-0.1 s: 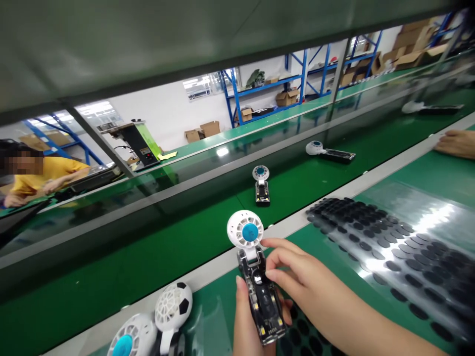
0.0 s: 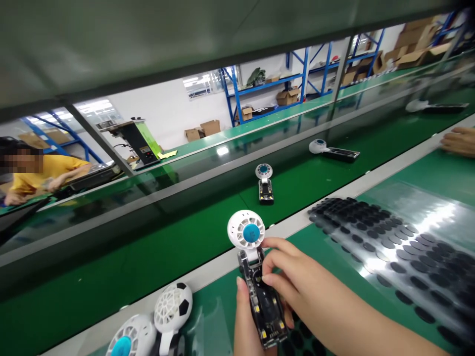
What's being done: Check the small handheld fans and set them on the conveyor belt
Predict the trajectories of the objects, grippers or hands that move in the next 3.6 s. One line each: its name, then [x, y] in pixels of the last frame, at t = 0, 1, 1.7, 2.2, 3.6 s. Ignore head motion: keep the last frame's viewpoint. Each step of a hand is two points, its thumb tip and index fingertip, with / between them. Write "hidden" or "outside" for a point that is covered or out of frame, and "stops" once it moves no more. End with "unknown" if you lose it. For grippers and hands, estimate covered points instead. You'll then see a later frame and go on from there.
white handheld fan with clear handle: hidden [253, 273] [257, 280] [255, 280] [217, 209]
right hand: [269, 273]/[272, 288] [265, 273]/[262, 286] [261, 289]/[246, 259] [256, 279]/[248, 253] [278, 229]/[267, 232]

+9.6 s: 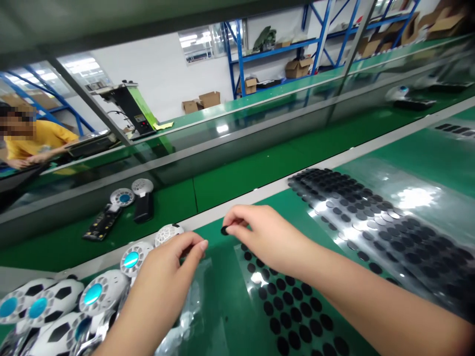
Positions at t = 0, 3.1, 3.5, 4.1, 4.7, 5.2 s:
white handheld fan with clear handle: [143, 200] hidden [208, 219] [215, 198] [242, 189] [235, 152]
white handheld fan with clear handle: [108, 214] [108, 214] [108, 214] [108, 214] [207, 176] [212, 200]
round black sticker: [225, 230] [215, 232] [218, 233] [227, 229] [250, 200] hidden
right hand: [234, 228]/[229, 234] [227, 228]/[222, 240] [220, 225]/[228, 194] [225, 224]/[218, 209] [252, 189]/[246, 186] [243, 164]/[244, 162]

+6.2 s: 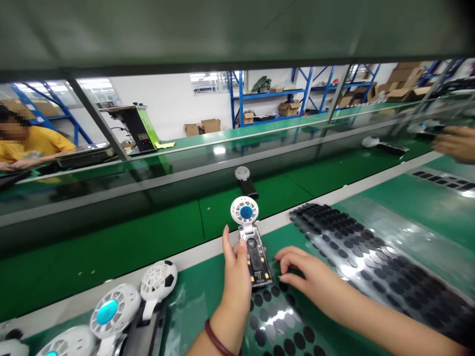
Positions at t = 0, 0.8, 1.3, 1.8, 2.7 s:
white handheld fan with clear handle: [252, 243] [256, 248] [256, 249] [257, 249] [261, 251]
round black sticker: [278, 278] [255, 246] [254, 246] [256, 249] hidden
right hand: [285, 274]/[287, 278] [262, 242]/[261, 247] [261, 244]/[259, 249] [261, 248]/[258, 239] [261, 248]/[256, 227]

